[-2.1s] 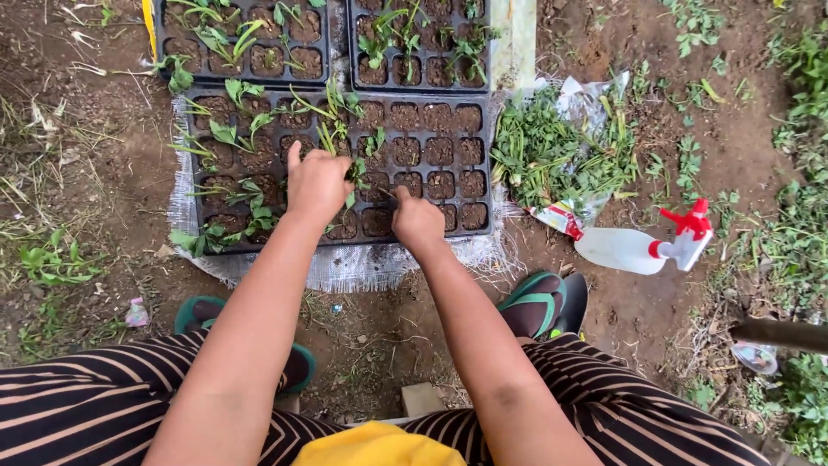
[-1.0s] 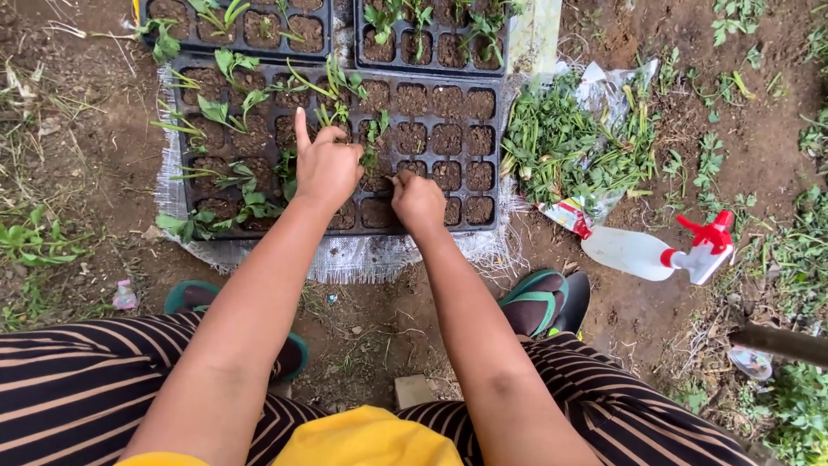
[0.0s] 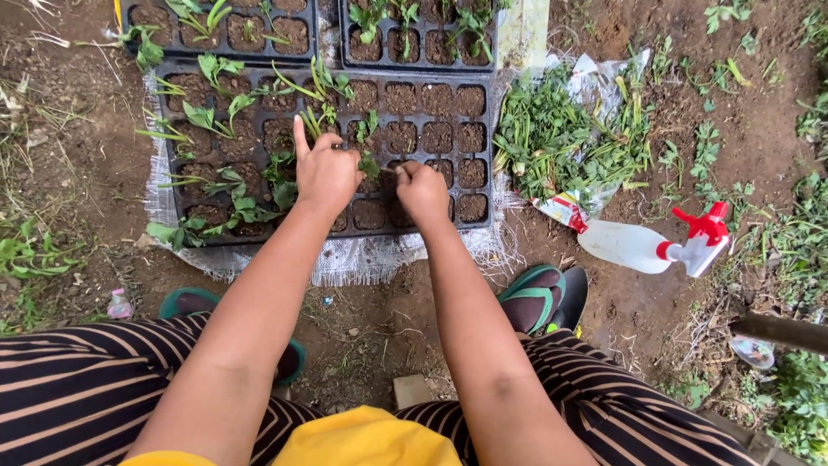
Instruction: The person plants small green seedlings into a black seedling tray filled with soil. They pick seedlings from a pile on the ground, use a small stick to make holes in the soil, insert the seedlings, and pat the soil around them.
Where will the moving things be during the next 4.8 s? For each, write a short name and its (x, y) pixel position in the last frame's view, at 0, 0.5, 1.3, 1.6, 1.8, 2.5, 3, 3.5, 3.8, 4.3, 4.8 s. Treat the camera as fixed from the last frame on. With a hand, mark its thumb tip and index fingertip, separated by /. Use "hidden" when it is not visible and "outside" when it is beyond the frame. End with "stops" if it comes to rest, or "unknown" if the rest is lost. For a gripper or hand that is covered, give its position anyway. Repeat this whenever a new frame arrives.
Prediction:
small wooden stick: (391, 171) (376, 183) (382, 190) (386, 185) (388, 180) (410, 161) (426, 147) (552, 172) (575, 169) (586, 156) (505, 160)
broad-leaved green seedling: (369, 166) (366, 169) (369, 170) (374, 168) (374, 171) (372, 169) (348, 155) stops
left hand: (359, 174)/(355, 166) (359, 176)/(354, 168) (359, 176)/(356, 171) (361, 174)/(358, 170) (362, 175)/(357, 171) (362, 174)/(357, 170) (350, 179)/(351, 152) (401, 163)/(407, 138) (441, 172)/(448, 153) (451, 178)/(459, 165) (443, 169)/(465, 197)
right hand: (398, 173)/(395, 174) (380, 187)/(380, 188) (387, 191)/(388, 193) (389, 190)/(392, 190) (392, 183)/(393, 183) (387, 177)/(378, 168) (442, 158)/(434, 156) (532, 184)/(531, 185) (560, 168)/(566, 157) (572, 157)/(589, 148) (474, 162)/(490, 168)

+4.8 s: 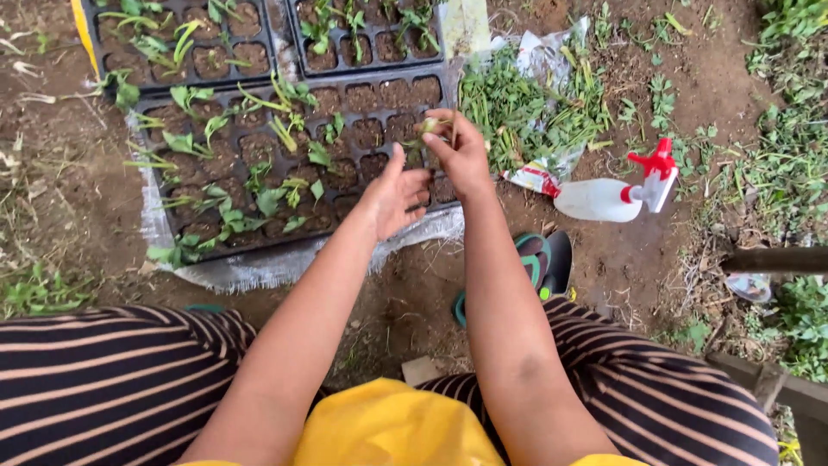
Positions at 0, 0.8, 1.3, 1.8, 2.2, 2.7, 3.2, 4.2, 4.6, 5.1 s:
small wooden stick: (454, 129) (380, 214) (359, 216) (361, 207) (357, 212) (355, 211) (363, 206) (358, 208) (362, 203) (367, 207)
short green seedling: (428, 128) (293, 199) (316, 221) (317, 211) (323, 218) (338, 214) (344, 213) (351, 215) stops
left hand: (396, 143)/(428, 171) (311, 191)/(309, 184) (330, 221)/(327, 212) (324, 220)/(325, 212) (325, 220)/(324, 213) (334, 221)/(334, 210) (343, 220)/(340, 207) (343, 218)/(343, 208) (339, 213)/(340, 211) (346, 215)/(344, 204)
right hand: (427, 136)/(442, 139) (390, 225)/(386, 210) (370, 226)/(367, 220) (365, 218)/(368, 215) (359, 217)/(361, 215) (360, 216)/(362, 214) (371, 208)/(372, 208) (363, 214)/(364, 213) (369, 207)/(369, 206) (376, 212)/(377, 214)

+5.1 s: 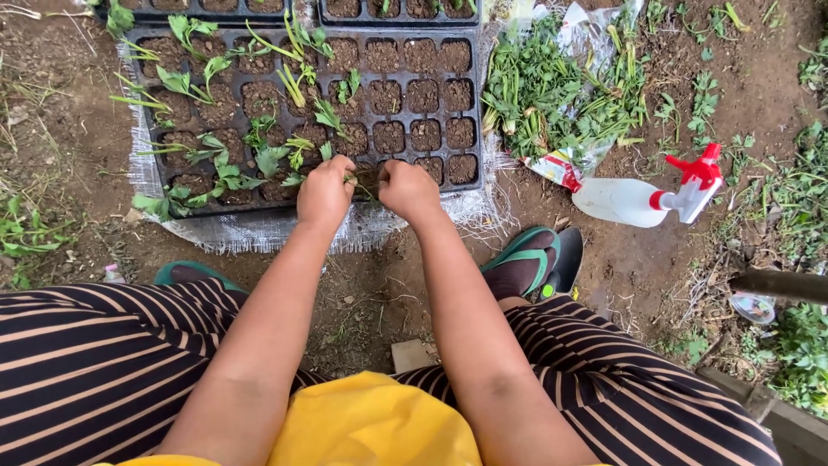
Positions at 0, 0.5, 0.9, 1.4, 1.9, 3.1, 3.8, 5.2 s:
small wooden stick: (374, 176) (371, 165) (358, 167) (406, 135) (580, 84) (620, 110) (602, 71) (460, 24)
long-stemmed green seedling: hidden hidden hidden hidden hidden hidden (560, 79) (384, 72)
left hand: (350, 182)/(349, 169) (346, 182)/(347, 166) (345, 181)/(346, 163) (364, 161)/(349, 141) (384, 117)/(387, 108) (414, 130)/(424, 125) (398, 100)/(408, 97) (396, 96)/(403, 95)
right hand: (384, 183)/(384, 185) (382, 169)/(381, 170) (367, 166)/(368, 168) (426, 147)/(413, 143) (553, 95)/(551, 85) (584, 121)/(586, 111) (570, 83)/(576, 74) (433, 62)/(436, 54)

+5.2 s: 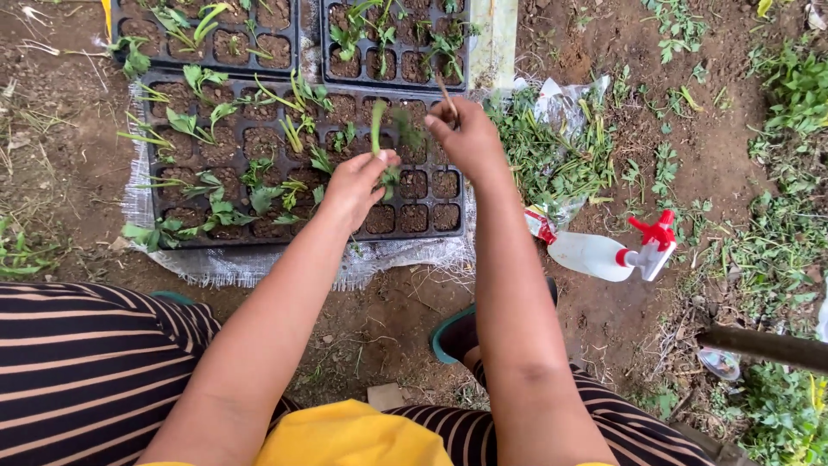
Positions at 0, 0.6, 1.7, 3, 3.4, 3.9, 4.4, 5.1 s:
small wooden stick: (446, 98) (439, 130) (418, 214) (396, 223) (397, 220) (395, 218) (396, 213) (392, 225)
long-stemmed green seedling: (378, 132) (352, 135) (351, 202) (376, 206) (377, 205) (378, 213) (385, 214) (385, 212)
leafy green sprig: (408, 128) (394, 114) stops
left hand: (387, 153)/(394, 152) (370, 143)/(378, 139) (372, 204)/(377, 196) (371, 210)/(363, 216) (372, 216)/(364, 213) (369, 215)/(364, 224) (373, 217)/(369, 225) (373, 214)/(371, 223)
right hand: (421, 128)/(424, 121) (408, 146)/(413, 135) (385, 221)/(388, 213) (399, 228)/(398, 228) (398, 224)/(397, 225) (403, 223)/(401, 223) (402, 217)/(400, 217) (403, 225)/(401, 227)

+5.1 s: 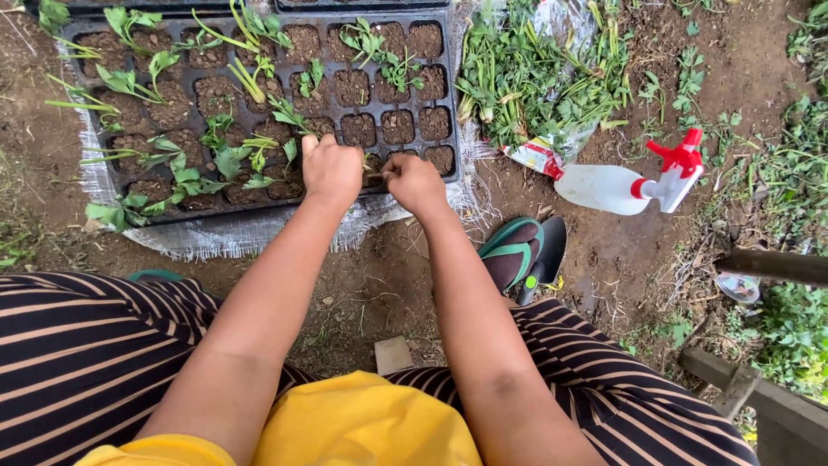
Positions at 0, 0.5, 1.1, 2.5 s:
small wooden stick: (375, 176) (388, 167) (433, 66) (377, 123)
long-stemmed green seedling: (367, 162) (367, 161) (355, 137) (355, 137)
small leafy seedling: (401, 71) (401, 71) (396, 67) (325, 66)
left hand: (354, 164)/(352, 175) (356, 167)/(352, 171) (339, 126)/(327, 106) (337, 74)/(334, 68)
right hand: (387, 175)/(385, 177) (399, 171)/(397, 170) (411, 71)/(408, 64) (391, 134)/(385, 127)

